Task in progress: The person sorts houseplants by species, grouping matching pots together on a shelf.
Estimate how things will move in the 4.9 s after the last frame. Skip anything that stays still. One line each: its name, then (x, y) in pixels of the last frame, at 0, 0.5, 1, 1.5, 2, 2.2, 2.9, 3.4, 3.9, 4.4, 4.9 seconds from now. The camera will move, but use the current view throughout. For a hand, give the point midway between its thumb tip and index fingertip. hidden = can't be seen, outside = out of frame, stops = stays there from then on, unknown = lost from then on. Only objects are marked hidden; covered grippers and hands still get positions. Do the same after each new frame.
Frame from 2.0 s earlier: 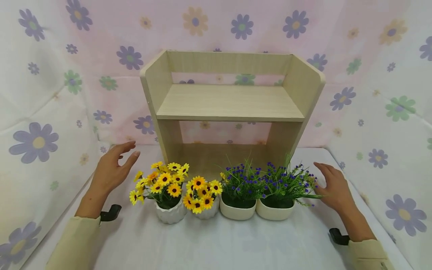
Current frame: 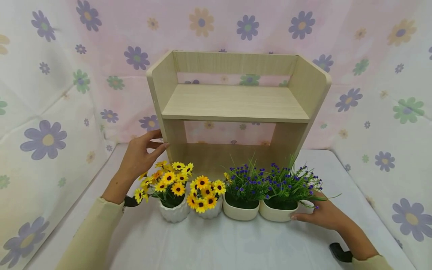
purple flower plant in cream oval pot: (281, 200) (281, 199) (281, 199) (285, 196) (290, 191) (291, 189) (296, 180) (300, 172) (302, 162) (302, 150) (300, 133)
right hand: (287, 202) (284, 202) (286, 201) (290, 199) (295, 196) (297, 193) (303, 182) (308, 173) (311, 166) (311, 156) (309, 141)

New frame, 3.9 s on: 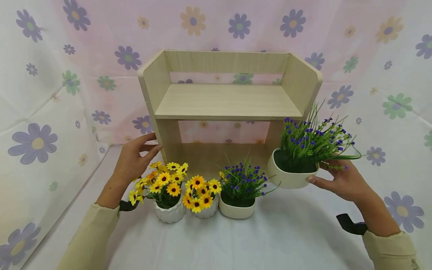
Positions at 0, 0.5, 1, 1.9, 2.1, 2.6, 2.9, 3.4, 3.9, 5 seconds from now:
purple flower plant in cream oval pot: (296, 159) (296, 148) (294, 130) (288, 99) (285, 98) (281, 92) (280, 89) (280, 85) (278, 83) (274, 80)
right hand: (304, 163) (304, 153) (303, 138) (293, 106) (291, 104) (289, 98) (286, 94) (285, 90) (285, 88) (282, 103)

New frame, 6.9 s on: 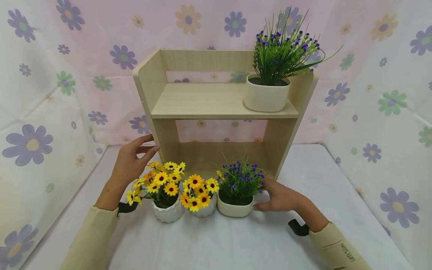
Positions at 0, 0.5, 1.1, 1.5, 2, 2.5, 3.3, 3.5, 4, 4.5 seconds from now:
purple flower plant in cream oval pot: (236, 194) (237, 194) (237, 192) (240, 186) (241, 177) (243, 164) (231, 146) (228, 139) (217, 121) (206, 98)
right hand: (246, 190) (237, 191) (237, 189) (240, 185) (242, 176) (246, 163) (239, 146) (236, 141) (226, 126) (216, 105)

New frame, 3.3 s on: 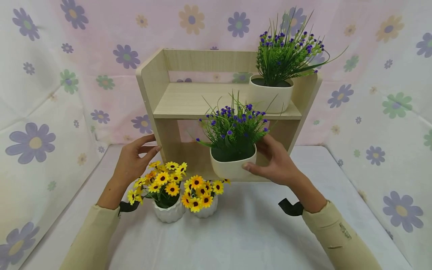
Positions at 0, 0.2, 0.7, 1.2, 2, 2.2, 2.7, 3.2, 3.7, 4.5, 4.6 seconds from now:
purple flower plant in cream oval pot: (234, 147) (230, 140) (220, 121) (209, 98) (194, 84) (192, 82) (186, 78) stops
right hand: (241, 147) (239, 142) (228, 126) (219, 105) (205, 89) (201, 87) (196, 84) (193, 83) (195, 84) (208, 99) (210, 102)

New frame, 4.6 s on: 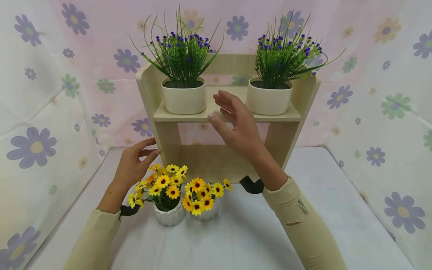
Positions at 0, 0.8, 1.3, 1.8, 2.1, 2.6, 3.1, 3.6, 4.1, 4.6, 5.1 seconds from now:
small yellow-orange flower plant in white pot: (203, 200) (203, 200) (203, 200) (203, 200) (203, 200) (203, 200) (203, 200) (201, 200) (201, 200) (208, 197) (216, 186)
right hand: (209, 104) (223, 137) (220, 147) (218, 162) (215, 173) (206, 191) (200, 198) (197, 198) (197, 198) (202, 195) (210, 183)

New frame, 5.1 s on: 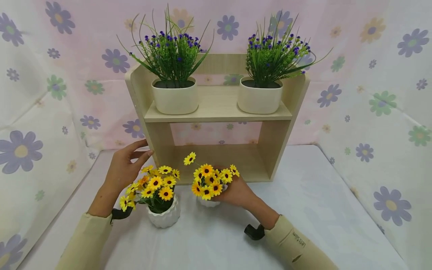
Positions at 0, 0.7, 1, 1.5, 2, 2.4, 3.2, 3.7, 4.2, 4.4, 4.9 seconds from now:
small yellow-orange flower plant in white pot: (210, 186) (227, 164) (232, 161) (239, 157) stops
right hand: (204, 184) (223, 165) (228, 160) (236, 158) (239, 157) (241, 157) (241, 156) (237, 161) (237, 172) (230, 174) (204, 183)

